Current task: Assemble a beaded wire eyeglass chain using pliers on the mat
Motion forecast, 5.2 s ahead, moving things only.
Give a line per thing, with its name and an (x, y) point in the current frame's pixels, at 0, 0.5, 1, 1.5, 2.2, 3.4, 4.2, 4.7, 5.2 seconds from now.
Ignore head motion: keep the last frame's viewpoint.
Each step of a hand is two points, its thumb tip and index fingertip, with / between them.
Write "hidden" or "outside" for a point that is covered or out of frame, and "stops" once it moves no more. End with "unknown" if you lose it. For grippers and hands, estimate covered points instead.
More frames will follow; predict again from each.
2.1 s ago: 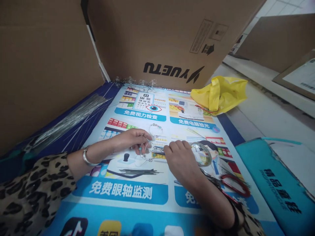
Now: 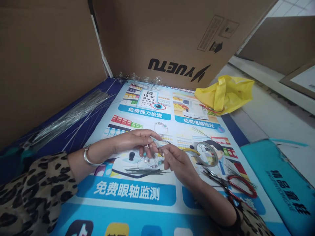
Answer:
beaded silver wire loop: (154, 156) (153, 155) (155, 154) (154, 153) (153, 153) (154, 151) (154, 150) (155, 150) (147, 147)
left hand: (154, 140)/(161, 140) (156, 140)/(162, 140) (154, 139)/(159, 141) (155, 138)/(159, 140) (155, 137)/(158, 140) (156, 134)/(156, 137) (154, 135)/(154, 138) (154, 134)/(155, 135) (151, 129)/(149, 133)
right hand: (165, 150)/(160, 154) (166, 148)/(162, 154) (166, 149)/(162, 149) (166, 149)/(163, 149) (165, 150)/(162, 152) (166, 144)/(163, 148) (164, 145)/(164, 147) (165, 147)/(163, 148) (158, 145)/(157, 145)

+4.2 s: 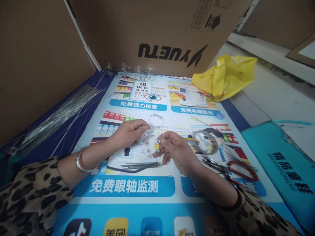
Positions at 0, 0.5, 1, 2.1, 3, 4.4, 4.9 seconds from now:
beaded silver wire loop: (150, 144) (150, 143) (142, 141) (141, 137) (139, 135) (138, 144) (138, 143)
left hand: (148, 128)/(149, 131) (148, 127)/(150, 128) (144, 122)/(144, 126) (131, 144)/(142, 127) (129, 121)/(134, 122) (135, 126)/(136, 128) (134, 126)/(135, 129)
right hand: (159, 137)/(160, 140) (159, 139)/(159, 140) (153, 138)/(153, 138) (148, 147)/(150, 129) (151, 144)/(147, 134) (146, 149)/(143, 142) (147, 147)/(144, 139)

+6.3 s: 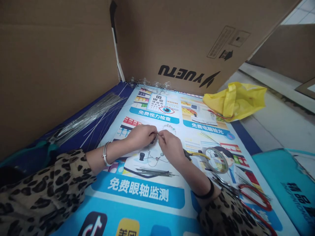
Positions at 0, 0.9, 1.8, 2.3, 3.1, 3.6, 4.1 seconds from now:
beaded silver wire loop: (155, 152) (156, 149) (156, 146) (159, 146) (157, 133) (154, 128) (152, 128)
left hand: (153, 134)/(156, 137) (153, 134)/(157, 137) (156, 131)/(155, 134) (154, 132)/(152, 135) (155, 136)/(161, 129) (152, 124)/(155, 120) (143, 124)/(145, 123)
right hand: (160, 137)/(159, 137) (162, 136)/(158, 136) (164, 134)/(162, 134) (163, 134)/(161, 134) (168, 136)/(163, 133) (153, 169)/(152, 163) (152, 180)/(150, 167)

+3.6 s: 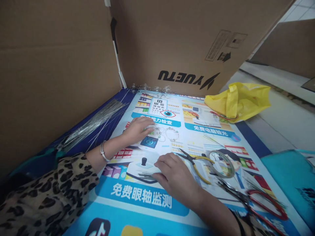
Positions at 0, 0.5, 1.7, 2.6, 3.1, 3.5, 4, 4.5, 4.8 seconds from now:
bundle of short dark wires: (149, 177) (149, 177) (152, 177) (151, 177) (150, 177) (149, 179) (157, 180) (156, 181) (153, 180)
left hand: (153, 129)/(156, 124) (144, 128)/(147, 128) (154, 144)/(160, 131) (156, 142)/(158, 132) (155, 140)/(157, 129) unknown
right hand: (155, 174)/(154, 168) (154, 186)/(152, 171) (155, 178)/(160, 180) (155, 177)/(159, 179) (163, 187)/(160, 186) (163, 185)/(160, 186) (167, 180)/(162, 182) (168, 178)/(165, 182) (167, 175)/(164, 178)

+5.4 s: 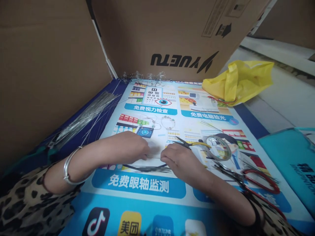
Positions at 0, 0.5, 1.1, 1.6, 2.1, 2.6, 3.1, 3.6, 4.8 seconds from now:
left hand: (145, 153)/(139, 159) (147, 153)/(141, 158) (147, 153)/(144, 158) (160, 145)/(159, 146) (149, 131)/(148, 134) (149, 132)/(148, 134) (103, 118)/(101, 111) (95, 122)/(96, 110) (68, 143)/(67, 144)
right hand: (163, 156)/(163, 162) (164, 156)/(162, 161) (162, 156)/(162, 160) (170, 145)/(167, 150) (159, 131)/(158, 133) (159, 131)/(158, 134) (158, 132)/(155, 131) (158, 132)/(154, 131) (156, 132)/(152, 131)

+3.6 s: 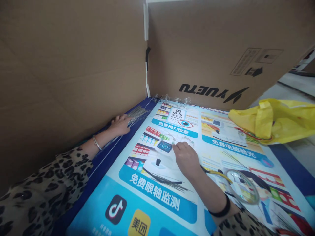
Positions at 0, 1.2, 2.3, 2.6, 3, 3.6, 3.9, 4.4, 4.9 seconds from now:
left hand: (129, 128)/(131, 119) (110, 138)/(108, 139) (134, 115)/(134, 115) (143, 117)/(143, 118) (176, 137)/(176, 141) (172, 142)/(170, 144) (170, 140)/(170, 143) (169, 140)/(171, 143) (173, 138)/(174, 140)
right hand: (177, 150)/(174, 148) (176, 149)/(172, 147) (174, 150)/(170, 148) (175, 149)/(171, 147) (177, 145)/(173, 145) (182, 145)/(177, 147) (182, 146)/(178, 147) (183, 145)/(178, 146) (183, 146)/(178, 143)

